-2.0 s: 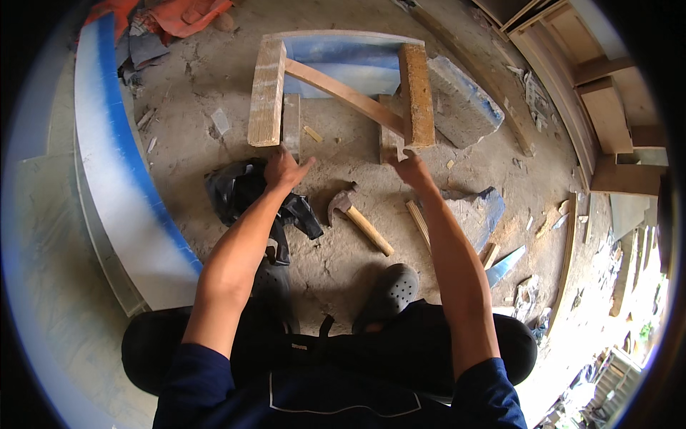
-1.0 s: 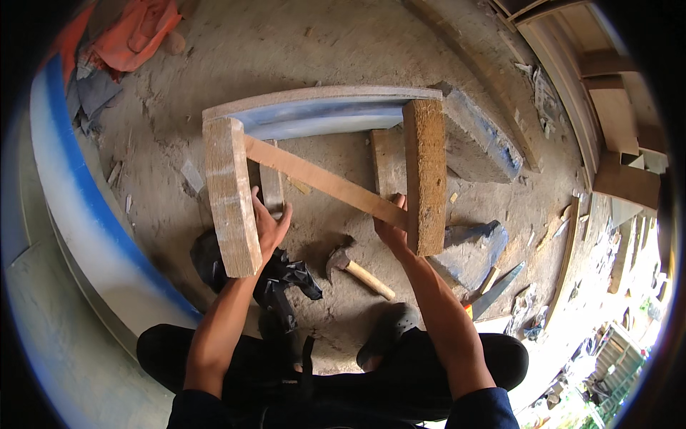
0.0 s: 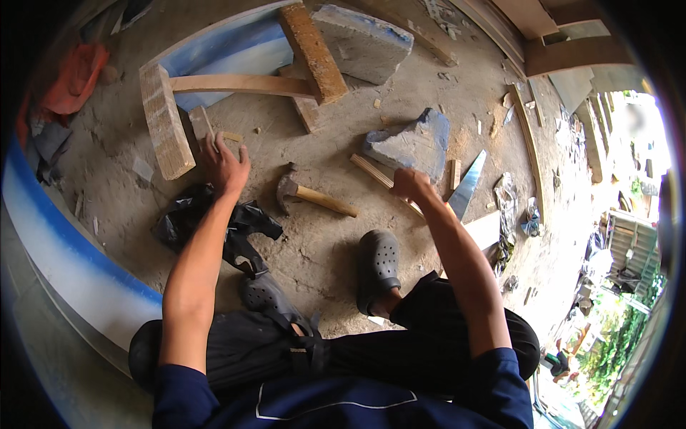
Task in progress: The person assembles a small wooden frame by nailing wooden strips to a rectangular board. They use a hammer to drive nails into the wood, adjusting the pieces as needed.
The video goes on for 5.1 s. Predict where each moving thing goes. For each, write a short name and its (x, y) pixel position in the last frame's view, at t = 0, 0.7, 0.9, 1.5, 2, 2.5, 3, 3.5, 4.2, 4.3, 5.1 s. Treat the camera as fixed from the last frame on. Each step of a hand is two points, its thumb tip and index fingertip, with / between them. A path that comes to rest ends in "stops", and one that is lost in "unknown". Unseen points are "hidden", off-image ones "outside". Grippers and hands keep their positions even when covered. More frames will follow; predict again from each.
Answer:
light wooden strip: (390, 181) (367, 181) (332, 179) (263, 178) (268, 180) (267, 177) (273, 174) (275, 179) (301, 162) (315, 156) (305, 166)
left hand: (240, 146)/(218, 130) (307, 136)/(311, 153) (308, 181)/(288, 185) (187, 217)/(187, 222) (182, 228)/(183, 229) (180, 225)/(179, 227) (177, 220)/(180, 217) (176, 224)/(180, 222) (236, 163)/(232, 167) (255, 150)/(254, 152) (287, 151)/(288, 140)
right hand: (396, 188)/(398, 193) (371, 179)/(372, 165) (341, 172)/(340, 159) (278, 172)/(272, 159) (285, 180)/(281, 166) (285, 179)/(282, 165) (283, 178)/(282, 164) (283, 182)/(280, 168) (308, 157)/(301, 150) (315, 153)/(307, 144) (309, 166)/(299, 158)

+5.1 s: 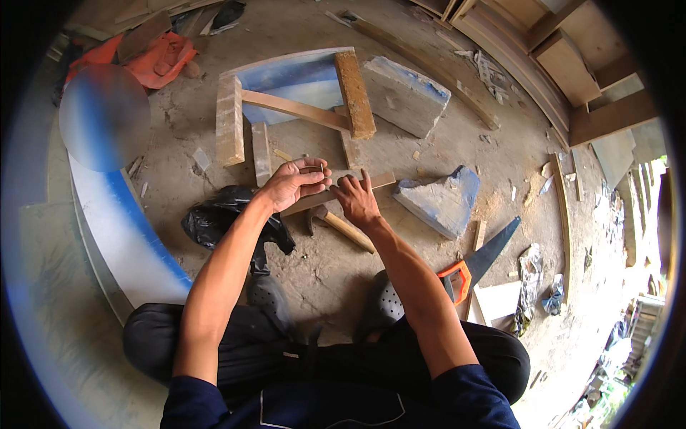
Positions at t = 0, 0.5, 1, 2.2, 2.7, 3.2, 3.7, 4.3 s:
light wooden strip: (334, 193) (407, 193) (412, 210) (394, 238) (428, 221) (401, 184) (403, 188) (406, 190)
claw hammer with wooden handle: (339, 225) (339, 225) (339, 225) (339, 225) (355, 239) (378, 267) (452, 239) (455, 223)
left hand: (320, 174)/(324, 165) (379, 185)/(376, 186) (422, 174)/(417, 173) (400, 248)/(402, 246) (428, 219)/(424, 216) (411, 184)/(410, 180) (416, 190)/(417, 185) (421, 193)/(421, 188)
right hand: (341, 197)/(334, 188) (407, 202)/(410, 184) (352, 235)/(351, 225) (360, 258)/(363, 249) (350, 248)/(350, 236) (370, 261)/(378, 262) (444, 230)/(448, 230) (450, 210)/(454, 213)

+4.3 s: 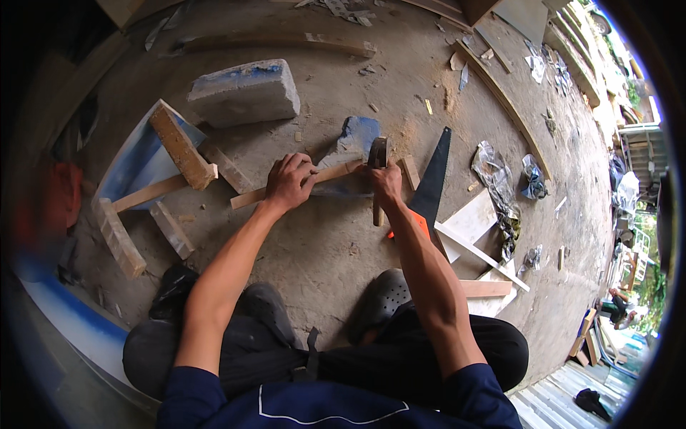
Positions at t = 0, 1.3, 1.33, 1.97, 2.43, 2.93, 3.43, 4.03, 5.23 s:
claw hammer with wooden handle: (378, 175) (382, 176) (382, 176) (382, 176) (400, 179) (388, 183) (385, 183) (389, 179) (389, 174)
left hand: (317, 176)/(314, 171) (354, 163)/(351, 159) (353, 163)/(351, 159) (355, 163)/(353, 159) (357, 164)/(356, 160) (359, 164)/(357, 160) (359, 165)/(357, 160) (357, 170)/(355, 160) (359, 172)/(355, 160)
right hand: (364, 168)/(371, 166) (362, 166)/(366, 165) (363, 166)/(366, 165) (366, 168)/(367, 166) (379, 164)/(384, 176) (370, 176)/(376, 171) (373, 174)/(376, 171) (378, 176)/(379, 163) (381, 168)/(385, 166)

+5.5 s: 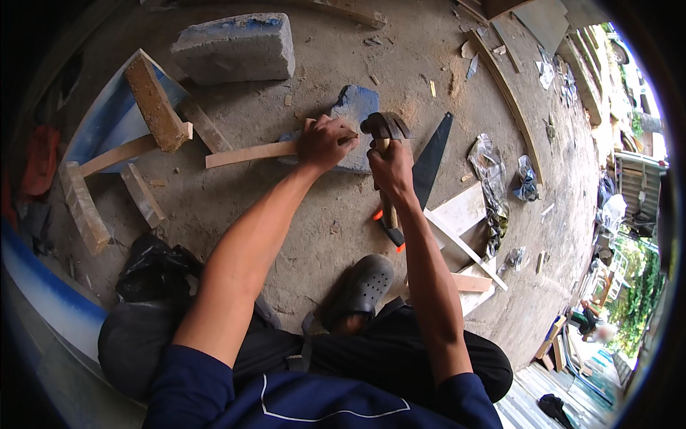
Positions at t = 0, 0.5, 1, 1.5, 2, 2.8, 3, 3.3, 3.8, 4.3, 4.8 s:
claw hammer with wooden handle: (386, 159) (383, 167) (378, 167) (384, 166) (374, 178) (369, 171) (370, 174) (367, 169) (392, 172) (390, 171) (382, 161)
right hand: (374, 151)/(377, 151) (372, 163)/(374, 146) (368, 159)/(371, 156) (373, 160)/(378, 141) (369, 167)/(369, 151) (364, 163)/(366, 148) (363, 164)/(368, 146) (360, 162)/(364, 145) (383, 162)/(384, 159) (382, 163)/(382, 158) (373, 155)/(377, 135)

